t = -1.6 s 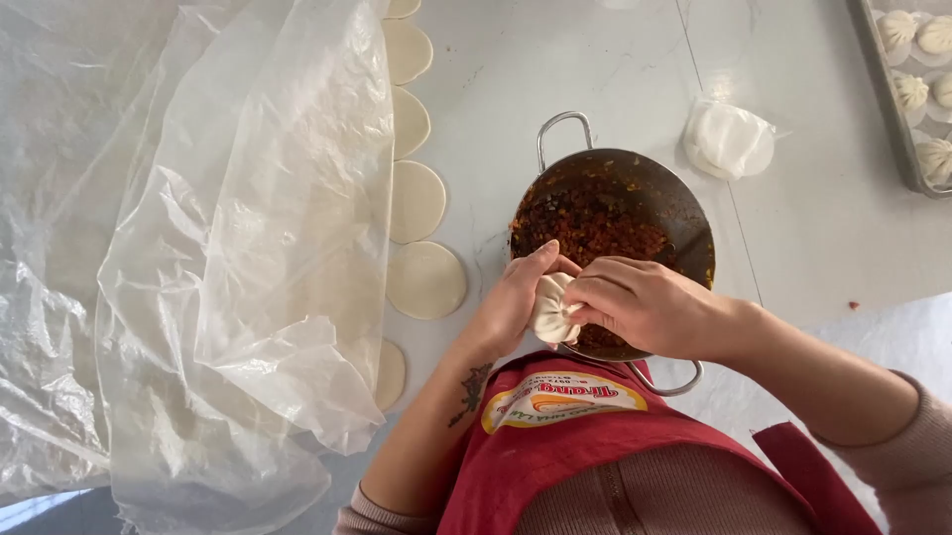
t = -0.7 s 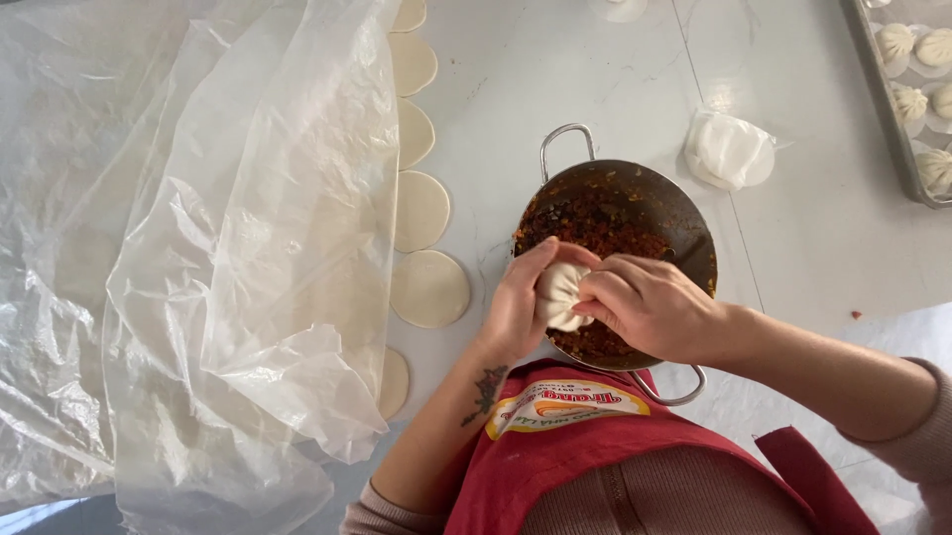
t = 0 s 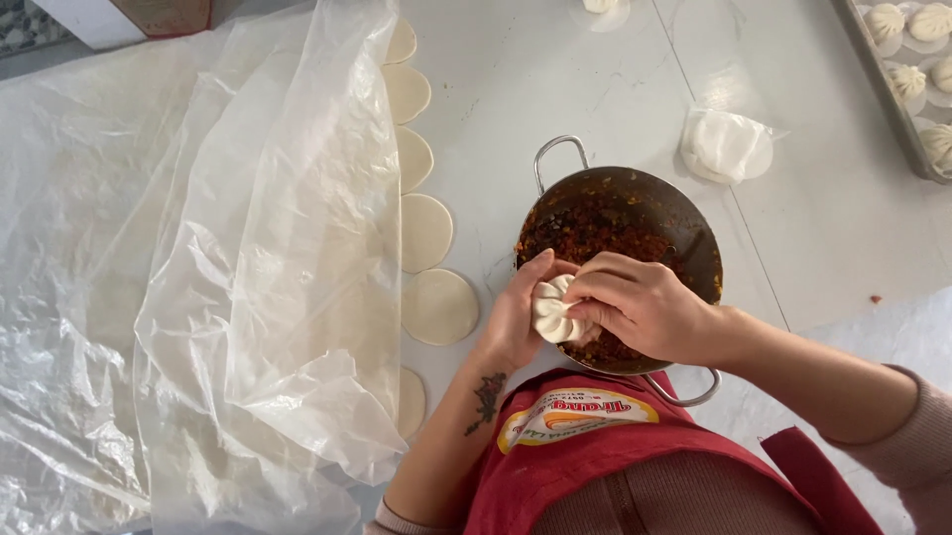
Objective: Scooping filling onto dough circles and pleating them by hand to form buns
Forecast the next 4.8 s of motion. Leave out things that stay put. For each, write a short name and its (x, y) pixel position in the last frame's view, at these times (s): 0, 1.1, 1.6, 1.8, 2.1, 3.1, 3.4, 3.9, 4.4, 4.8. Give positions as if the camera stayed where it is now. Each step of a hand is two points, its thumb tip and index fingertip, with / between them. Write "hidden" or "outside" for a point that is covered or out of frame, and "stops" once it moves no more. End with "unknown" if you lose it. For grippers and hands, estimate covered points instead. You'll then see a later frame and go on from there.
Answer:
pleated white bun: (556, 309) (597, 315) (627, 305) (600, 299) (607, 289) (586, 184) (639, 164) (571, 74) (572, 83) (572, 83)
dough circle / pleated bun: (439, 306) (439, 306) (439, 306) (439, 306) (439, 306) (439, 306) (439, 306) (439, 306) (439, 306) (439, 278)
left hand: (548, 255)/(586, 272) (578, 268)/(618, 276) (600, 259)/(632, 269) (584, 254)/(613, 266) (585, 247)/(614, 253) (548, 154)/(576, 146) (585, 126)/(616, 122) (469, 234)/(477, 228) (436, 332)/(436, 333) (429, 295)/(414, 268)
right hand: (566, 309)/(563, 300) (610, 317)/(619, 314) (654, 299)/(649, 267) (804, 157)/(812, 157) (754, 154)/(758, 171) (614, 97)/(609, 78) (646, 184)/(624, 130) (572, 91)/(568, 58) (694, 147)/(694, 139) (696, 211)/(683, 232)

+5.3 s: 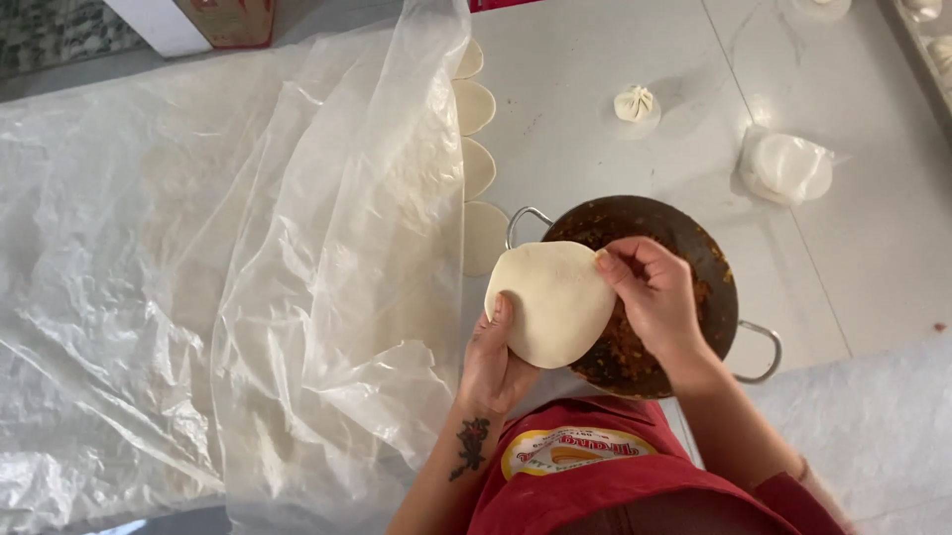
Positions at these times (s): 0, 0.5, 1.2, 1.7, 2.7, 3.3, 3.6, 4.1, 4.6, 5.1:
dough circle / pleated bun: (550, 303) (529, 322) (502, 337) (509, 318) (527, 264) (608, 280) (626, 280) (635, 276) (557, 290) (548, 291)
metal spoon: (680, 257) (680, 257) (642, 256) hidden hidden (656, 271) (642, 262) (700, 245) (676, 283) (675, 334)
left hand: (506, 289)/(526, 282) (516, 287)/(546, 261) (501, 295)/(542, 272) (495, 283)/(533, 254) (509, 237)/(535, 213) (591, 245)/(615, 221) (605, 243)/(622, 222) (612, 232)/(632, 216) (526, 253)/(560, 234) (534, 260)/(561, 239)
right hand: (602, 250)/(597, 252) (523, 372)/(521, 374) (654, 259)/(668, 242) (682, 287)/(677, 290) (691, 316)/(696, 328) (755, 296)/(743, 291) (761, 304)/(738, 292) (847, 284)/(822, 269) (739, 259)/(732, 265) (696, 298)/(691, 314)

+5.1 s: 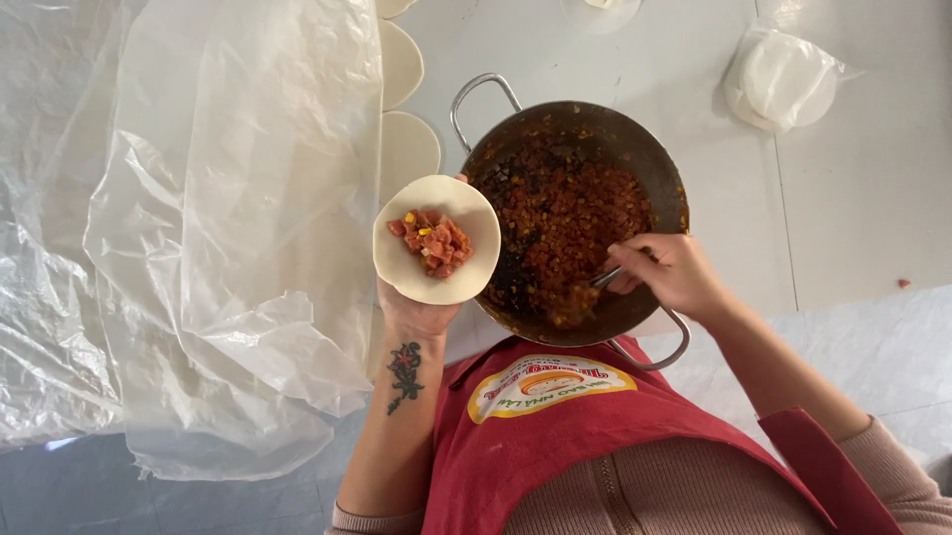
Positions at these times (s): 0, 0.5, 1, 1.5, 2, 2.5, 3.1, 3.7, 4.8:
dough circle / pleated bun: (436, 239) (443, 238) (536, 231) (546, 241) (523, 233) (570, 261) (576, 278) (571, 285) (545, 245)
metal spoon: (598, 282) (612, 285) (572, 228) (632, 199) (667, 197) hidden hidden (669, 198) (669, 198)
left hand: (405, 205)/(443, 178) (454, 216)/(476, 194) (516, 185)/(545, 172) (532, 174)/(569, 175) (494, 184)/(538, 161) (518, 203)/(582, 203) (517, 215)/(594, 231) (555, 243)/(578, 235) (554, 252)/(530, 191)
right hand: (613, 250)/(608, 267) (635, 252)/(625, 271) (667, 272)/(631, 277) (722, 181)/(712, 187) (725, 182)/(719, 182) (603, 217)/(608, 212) (599, 239)/(603, 225) (590, 252)/(595, 228) (582, 227)/(600, 221)

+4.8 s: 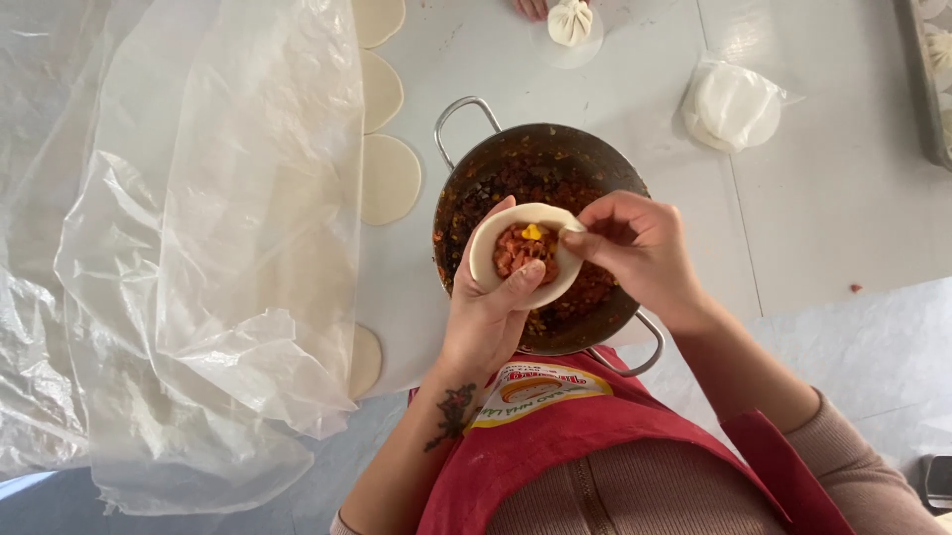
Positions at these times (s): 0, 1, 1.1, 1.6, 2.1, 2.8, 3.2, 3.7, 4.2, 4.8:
left hand: (534, 261)/(509, 205) (537, 264)/(542, 224) (536, 263)/(544, 224) (533, 259)/(540, 219) (528, 252)/(523, 209) (522, 253)/(524, 213) (529, 253)/(523, 215) (532, 268)/(551, 226) (521, 253)/(536, 205) (512, 225)/(541, 205)
right hand: (559, 238)/(576, 233) (552, 256)/(556, 260) (555, 253)/(555, 261) (558, 255)/(556, 258) (557, 255)/(557, 255) (551, 255)/(545, 258) (550, 252)/(547, 239) (552, 262)/(538, 265) (546, 257)/(538, 263) (556, 253)/(557, 251)

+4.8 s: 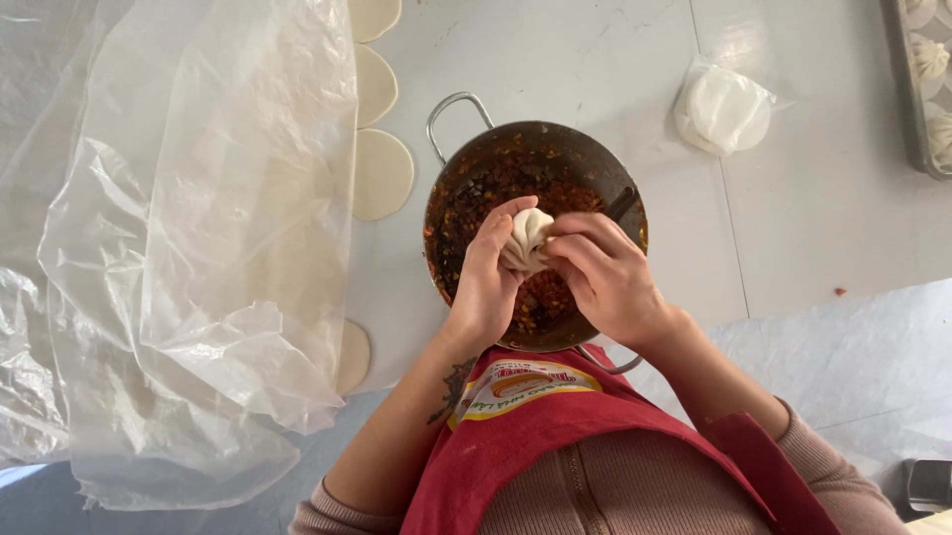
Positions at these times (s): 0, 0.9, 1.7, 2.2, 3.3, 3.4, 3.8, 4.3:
dough circle / pleated bun: (528, 241) (524, 271) (525, 295) (532, 295) (539, 290) (536, 285) (539, 274) (531, 265)
left hand: (501, 220)/(532, 202) (496, 214)/(551, 238) (505, 226)/(565, 263) (515, 219)/(565, 258) (523, 225)/(573, 248) (521, 230)/(577, 250) (528, 212)/(569, 227) (514, 205)/(561, 226)
right hand: (545, 249)/(546, 247) (537, 274)/(532, 258) (542, 302)/(539, 292) (548, 295)/(541, 280) (557, 289)/(558, 282) (555, 290)/(556, 284) (557, 271)/(552, 259) (547, 270)/(545, 268)

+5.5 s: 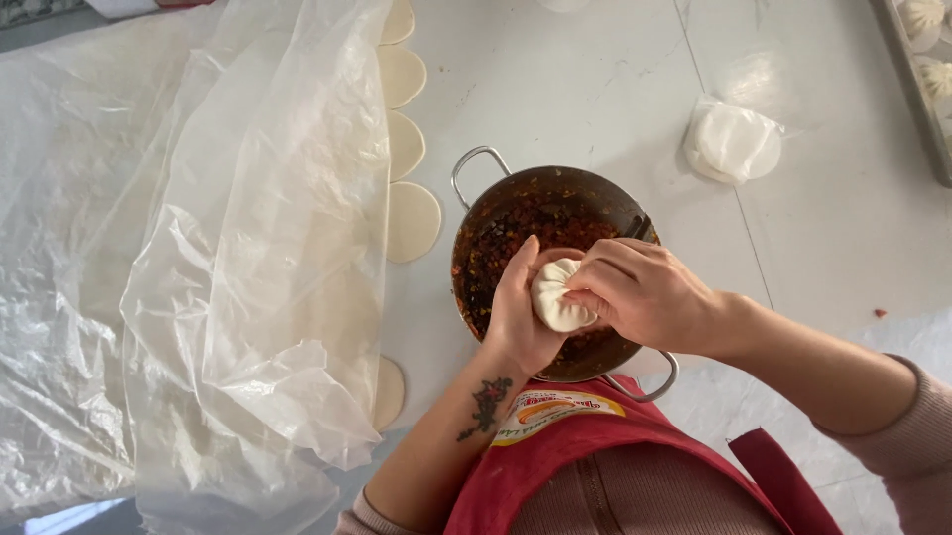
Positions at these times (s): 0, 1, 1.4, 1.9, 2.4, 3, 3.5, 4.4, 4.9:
dough circle / pleated bun: (562, 294) (535, 272) (512, 276) (511, 185) (583, 75) (573, 112) stops
flat dough circle: (408, 221) (408, 221) (408, 221) (408, 221) (408, 221) (408, 221) (392, 192) (542, 260) (539, 276)
round white paper liner: hidden hidden (840, 85) (569, 123) stops
left hand: (532, 240)/(580, 254) (510, 231)/(543, 245) (488, 240)/(517, 249) (457, 144)/(504, 142) (412, 127)/(445, 122) (404, 241)/(409, 254) (372, 204)/(360, 183) (517, 277)/(529, 245) (527, 309)/(534, 259)
right hand: (567, 291)/(572, 286) (755, 154)/(763, 168) (805, 110)/(806, 103) (555, 121)/(551, 47) (561, 108)/(576, 54) (588, 115)/(609, 80) (700, 167)/(702, 153) (560, 201)/(559, 200) (569, 219)/(573, 233)

